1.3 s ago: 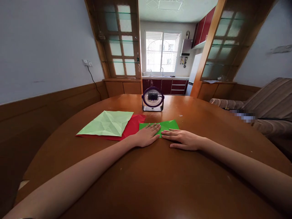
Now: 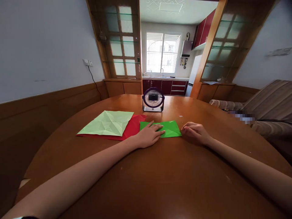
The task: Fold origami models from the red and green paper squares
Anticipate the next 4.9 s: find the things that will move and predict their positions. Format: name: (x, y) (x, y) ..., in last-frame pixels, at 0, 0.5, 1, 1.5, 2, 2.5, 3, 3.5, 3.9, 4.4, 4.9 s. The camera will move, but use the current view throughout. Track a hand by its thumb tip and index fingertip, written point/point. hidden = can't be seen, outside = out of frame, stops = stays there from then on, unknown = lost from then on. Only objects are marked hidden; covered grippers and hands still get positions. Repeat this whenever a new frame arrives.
left hand: (161, 136)/(165, 133) (161, 137)/(161, 137) (146, 140)/(149, 135) (142, 140)/(150, 135) (141, 141)/(150, 136) (141, 141)/(149, 136) (159, 141)/(155, 133) (158, 137)/(157, 140) (156, 140)/(155, 140) (158, 140)/(155, 142) (159, 141)/(165, 134)
right hand: (186, 128)/(184, 135) (176, 140)/(171, 140) (177, 140)/(171, 140) (174, 140)/(163, 139) (181, 139)/(175, 141) unknown

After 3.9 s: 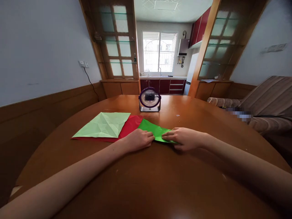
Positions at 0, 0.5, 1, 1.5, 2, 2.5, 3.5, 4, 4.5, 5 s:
bright green origami paper: (158, 132) (157, 134) (156, 132) (156, 132) (155, 132) (156, 133) (159, 137) stops
left hand: (152, 140)/(151, 141) (154, 140)/(152, 143) (155, 141)/(161, 134) (154, 140)/(160, 131) (157, 140)/(162, 137) (156, 137)/(159, 130) (158, 146)/(165, 140) (161, 143)/(162, 133) (165, 147)/(163, 131) (165, 149)/(162, 130)
right hand: (175, 146)/(162, 143) (173, 142)/(166, 143) (168, 132)/(171, 136) (167, 131)/(166, 126) (167, 132)/(162, 131) (168, 135)/(164, 125) (167, 142)/(160, 129) (169, 149)/(161, 128) (168, 141)/(165, 136) (171, 143)/(168, 141)

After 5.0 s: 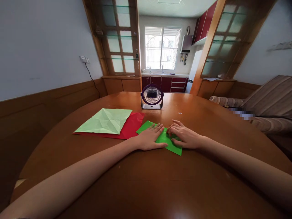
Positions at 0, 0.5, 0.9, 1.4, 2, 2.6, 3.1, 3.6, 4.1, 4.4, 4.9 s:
right hand: (174, 140)/(171, 139) (179, 147)/(178, 147) (181, 152)/(183, 156) (183, 150)/(189, 158) (175, 124)/(174, 126) (157, 129)/(151, 124) (158, 128)/(151, 124) (159, 130)/(151, 123) (160, 125)/(155, 117) (166, 129)/(160, 127) (171, 138)/(166, 136)

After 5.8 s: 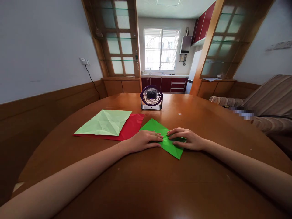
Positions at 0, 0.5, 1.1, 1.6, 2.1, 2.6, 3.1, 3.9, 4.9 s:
left hand: (159, 147)/(165, 142) (162, 147)/(165, 143) (160, 147)/(163, 145) (159, 145)/(161, 145) (164, 148)/(163, 144) (164, 145)/(164, 146) (163, 144)/(169, 136) (166, 146)/(166, 133) unknown
right hand: (175, 145)/(168, 141) (179, 153)/(168, 143) (178, 153)/(168, 144) (179, 152)/(168, 143) (177, 147)/(167, 144) (179, 148)/(169, 146) unknown

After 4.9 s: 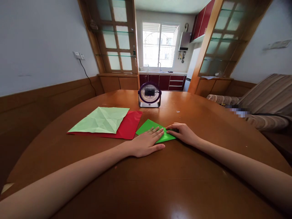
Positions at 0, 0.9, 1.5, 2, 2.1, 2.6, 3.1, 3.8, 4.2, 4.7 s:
right hand: (167, 132)/(165, 131) (168, 132)/(166, 132) (168, 132)/(166, 131) (168, 132)/(166, 131) (168, 132)/(166, 131) (168, 132)/(166, 131) (169, 132)/(168, 132) (170, 147)/(164, 146) (179, 144)/(175, 144) (187, 141)/(185, 142)

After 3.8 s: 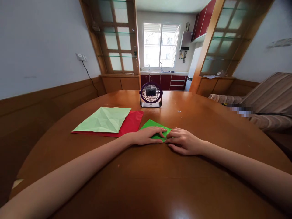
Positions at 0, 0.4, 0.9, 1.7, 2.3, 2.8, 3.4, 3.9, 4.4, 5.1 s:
left hand: (163, 143)/(163, 140) (162, 143)/(163, 141) (163, 143)/(163, 141) (164, 143)/(165, 138) (159, 132)/(161, 133) (159, 135)/(167, 130) (164, 140)/(165, 140) (165, 135)/(160, 136) (164, 134)/(160, 134) (167, 138)/(166, 139)
right hand: (171, 146)/(165, 145) (180, 143)/(176, 143) (188, 140)/(186, 141) (189, 131)/(190, 137) (176, 137)/(171, 132) (179, 137)/(175, 126) (187, 139)/(187, 141) (182, 134)/(187, 138) (181, 134)/(187, 137) (178, 137)/(172, 129)

